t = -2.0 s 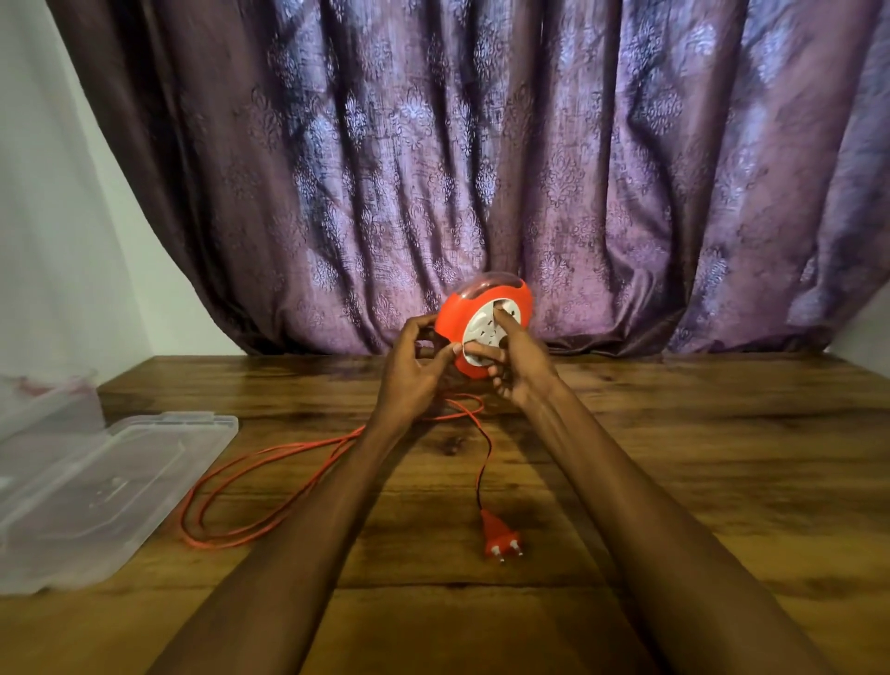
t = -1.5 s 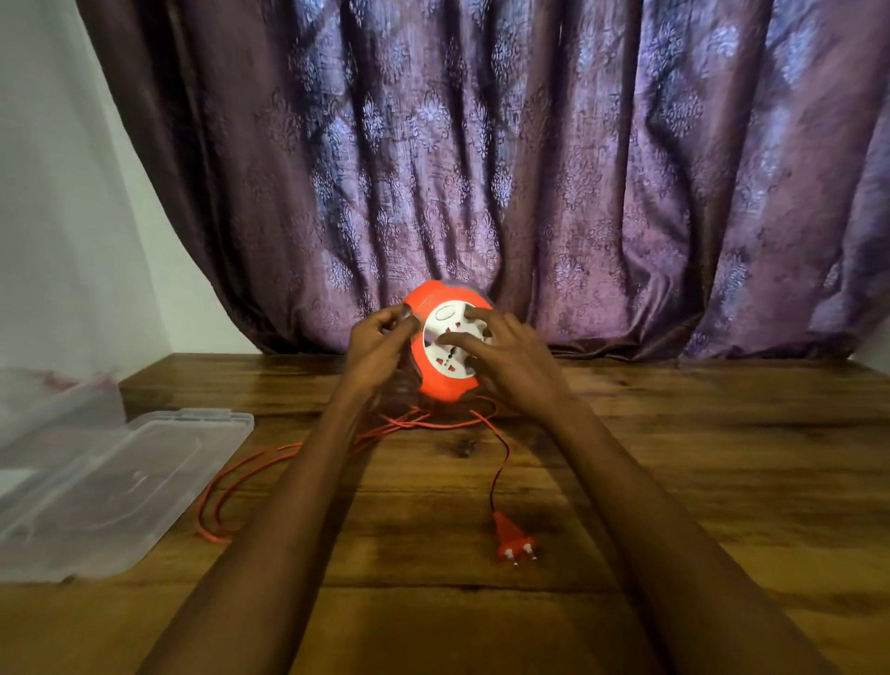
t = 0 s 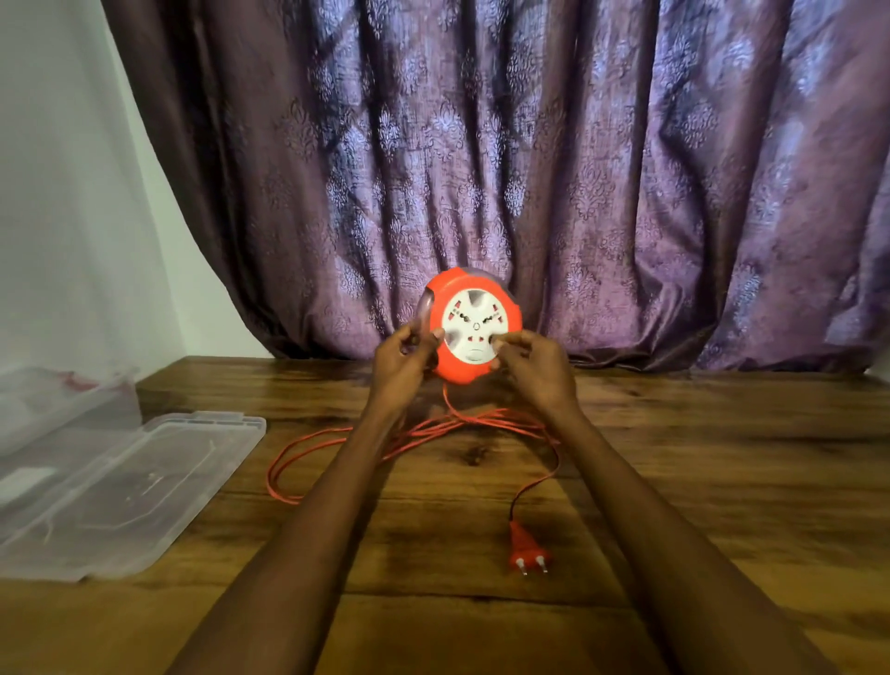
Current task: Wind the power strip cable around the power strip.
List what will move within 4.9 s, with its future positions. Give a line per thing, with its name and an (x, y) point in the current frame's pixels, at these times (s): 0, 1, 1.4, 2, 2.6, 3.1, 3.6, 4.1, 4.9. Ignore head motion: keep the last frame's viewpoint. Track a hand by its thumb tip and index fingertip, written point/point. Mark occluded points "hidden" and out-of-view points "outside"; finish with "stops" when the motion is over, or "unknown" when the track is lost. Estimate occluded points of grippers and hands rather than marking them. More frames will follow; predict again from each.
orange round power strip reel with cable: (474, 324) (501, 344) (462, 337) (453, 345) (427, 330) (423, 313) (432, 311) (426, 303) (455, 372)
left hand: (443, 333)/(438, 346) (484, 359)/(466, 342) (428, 324)/(426, 339) (425, 323)/(423, 342) (401, 326)/(395, 335) (392, 320)/(385, 325) (399, 318)/(393, 324) (390, 316)/(386, 321) (429, 341)/(434, 347)
right hand: (499, 342)/(496, 342) (507, 331)/(503, 356) (489, 360)/(469, 342) (480, 366)/(460, 350) (479, 349)/(475, 355) (482, 361)/(480, 371) (459, 377)/(461, 376) (492, 403)/(478, 406) (479, 395)/(444, 372)

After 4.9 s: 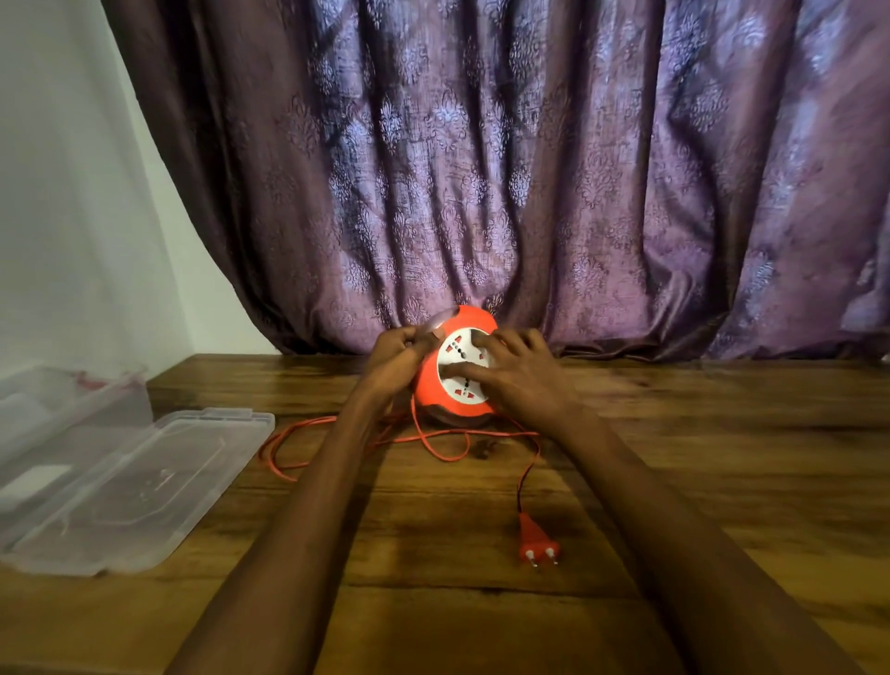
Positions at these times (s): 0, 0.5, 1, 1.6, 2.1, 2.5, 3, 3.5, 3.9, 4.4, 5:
orange round power strip reel with cable: (463, 366) (503, 344) (465, 355) (500, 344) (461, 362) (482, 350) (464, 344) (428, 306) (433, 300) (427, 315) (457, 346)
left hand: (436, 336)/(442, 342) (478, 347)/(464, 333) (444, 321)/(443, 331) (474, 349)/(462, 336) (439, 330)/(443, 339) (461, 345)/(448, 335) (435, 333)/(434, 337) (397, 316)/(394, 324) (396, 314)/(394, 315) (395, 325)/(391, 330) (428, 330)/(431, 336)
right hand: (488, 389)/(452, 367) (515, 327)/(508, 360) (487, 384)/(456, 357) (506, 325)/(503, 359) (485, 388)/(451, 367) (466, 361)/(494, 330) (469, 363)/(491, 349) (460, 373)/(460, 362) (496, 369)/(481, 375) (535, 390)/(534, 395) (481, 378)/(456, 344)

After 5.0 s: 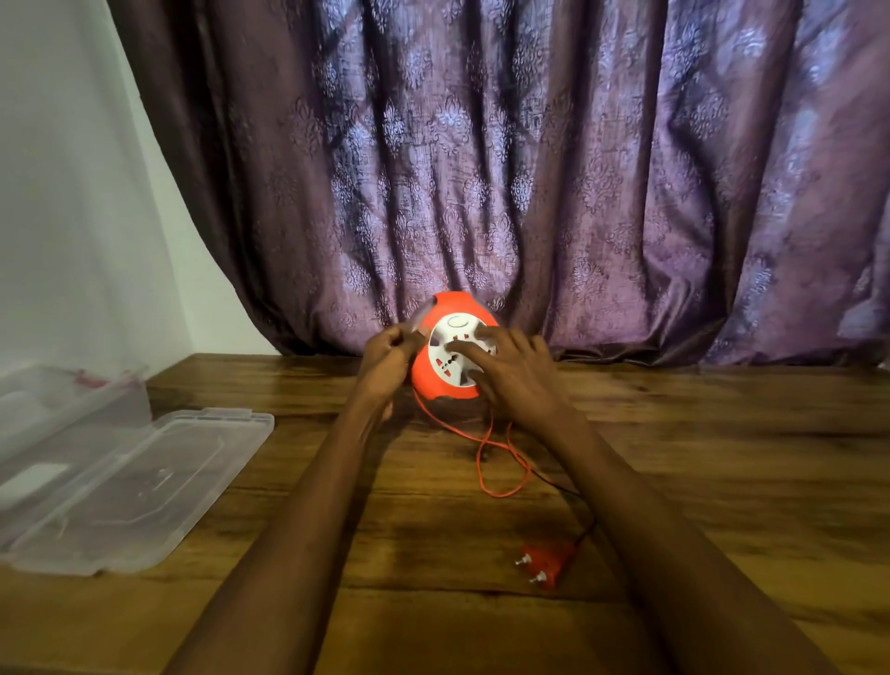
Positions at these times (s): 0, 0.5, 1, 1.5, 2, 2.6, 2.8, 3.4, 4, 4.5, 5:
orange round power strip reel with cable: (456, 349) (496, 352) (457, 330) (423, 324) (424, 323) (458, 378) (462, 369) (494, 352) (458, 372) (459, 378) (485, 359)
left hand: (427, 333)/(430, 339) (475, 356)/(463, 339) (426, 331)/(420, 334) (389, 324)/(385, 327) (390, 326)/(383, 337) (442, 346)/(444, 353) (444, 339)/(444, 340) (474, 357)/(457, 349) (434, 341)/(432, 354) (443, 345)/(435, 358) (466, 361)/(451, 354)
right hand: (480, 381)/(455, 347) (493, 340)/(495, 358) (468, 372)/(444, 350) (482, 392)/(468, 380) (480, 368)/(469, 358) (490, 411)/(446, 382) (475, 397)/(453, 357) (491, 345)/(487, 357) (490, 386)/(475, 365) (485, 411)/(447, 383) (470, 358)/(495, 349)

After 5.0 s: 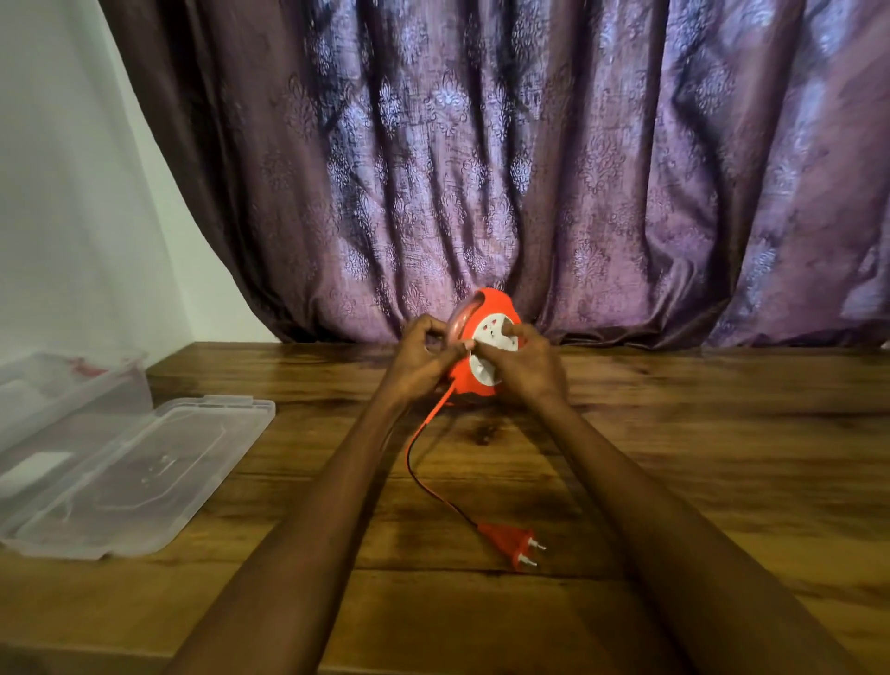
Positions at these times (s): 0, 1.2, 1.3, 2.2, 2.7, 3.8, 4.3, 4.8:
orange round power strip reel with cable: (487, 342) (430, 307) (429, 306) (479, 325) (511, 329) (504, 336) (470, 339) (475, 354)
left hand: (468, 345)/(453, 338) (403, 321)/(391, 322) (400, 318)/(391, 318) (451, 333)/(440, 329) (485, 345)/(467, 333) (481, 342)/(466, 332) (436, 326)/(437, 331) (449, 332)/(445, 337)
right hand: (472, 342)/(497, 333) (489, 370)/(472, 356) (504, 369)/(494, 351) (482, 356)/(482, 309) (518, 314)/(504, 348) (499, 325)/(503, 341) (496, 357)/(485, 342) (481, 381)/(467, 338)

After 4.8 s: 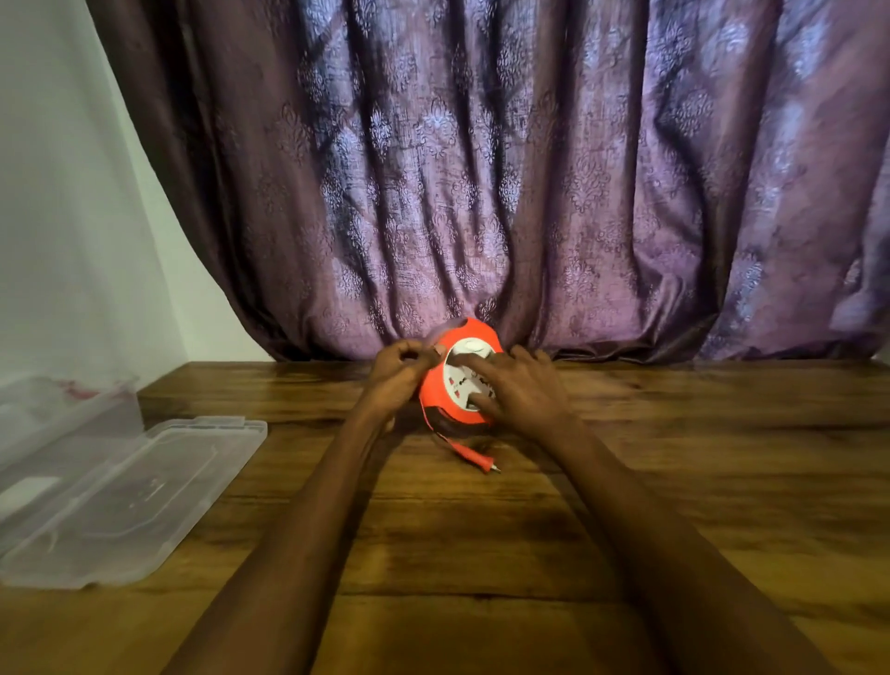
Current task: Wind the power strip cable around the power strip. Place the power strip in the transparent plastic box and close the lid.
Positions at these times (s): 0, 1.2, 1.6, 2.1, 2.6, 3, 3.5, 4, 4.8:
orange round power strip reel with cable: (466, 373) (475, 413) (482, 399) (406, 391) (181, 406) (122, 444) (214, 361) (436, 253) (504, 383)
transparent plastic box: (57, 444) (57, 444) (57, 444) (57, 444) (57, 444) (21, 452) (82, 354) (398, 353) (506, 418)
left hand: (439, 351)/(436, 356) (445, 381)/(447, 390) (423, 368)/(429, 371) (268, 348)/(277, 346) outside outside (7, 384)/outside (324, 357)/(312, 350) (433, 415)/(415, 380)
right hand: (472, 400)/(458, 357) (482, 383)/(483, 367) (499, 367)/(501, 380) (437, 363)/(440, 380) (249, 394)/(257, 402) (201, 413)/(224, 416) (290, 370)/(305, 367) (487, 268)/(496, 267) (537, 361)/(530, 337)

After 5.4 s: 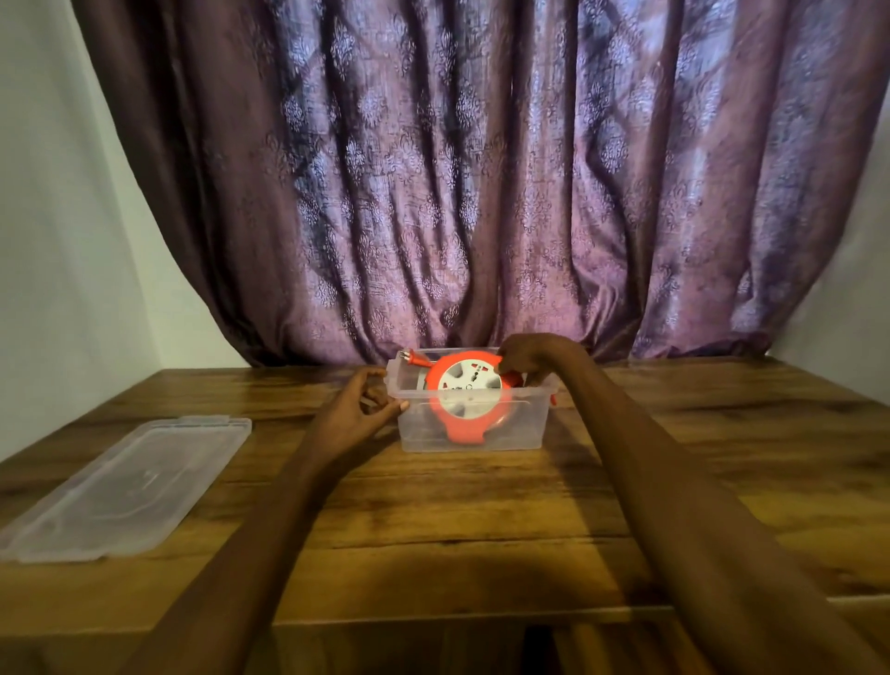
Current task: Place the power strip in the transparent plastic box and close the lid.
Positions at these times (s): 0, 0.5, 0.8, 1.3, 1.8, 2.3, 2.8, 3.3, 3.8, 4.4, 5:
orange round power strip reel with cable: (469, 391) (471, 399) (469, 400) (469, 400) (469, 400) (469, 400) (471, 403) (486, 404) stops
transparent plastic lid: (132, 486) (132, 486) (132, 486) (130, 479) (321, 368) (400, 337) (366, 319) (345, 326) (368, 321) (464, 313) (472, 344)
left hand: (410, 409)/(388, 377) (399, 413)/(376, 369) (295, 428)/(268, 403) (208, 465)/(195, 465) (319, 409)/(316, 392) (294, 372)/(309, 350) (300, 356)/(288, 363) (283, 359)/(272, 362) (306, 355)/(293, 361) (393, 344)/(388, 330) (377, 348)/(381, 371)
right hand: (498, 372)/(502, 373) (456, 355)/(450, 354) (386, 383)/(382, 381) (306, 430)/(305, 430) (419, 375)/(382, 348) (472, 334)/(477, 295) (429, 372)/(414, 357) (432, 366)/(428, 364) (469, 335)/(455, 331) (539, 308)/(540, 289) (557, 326)/(559, 351)

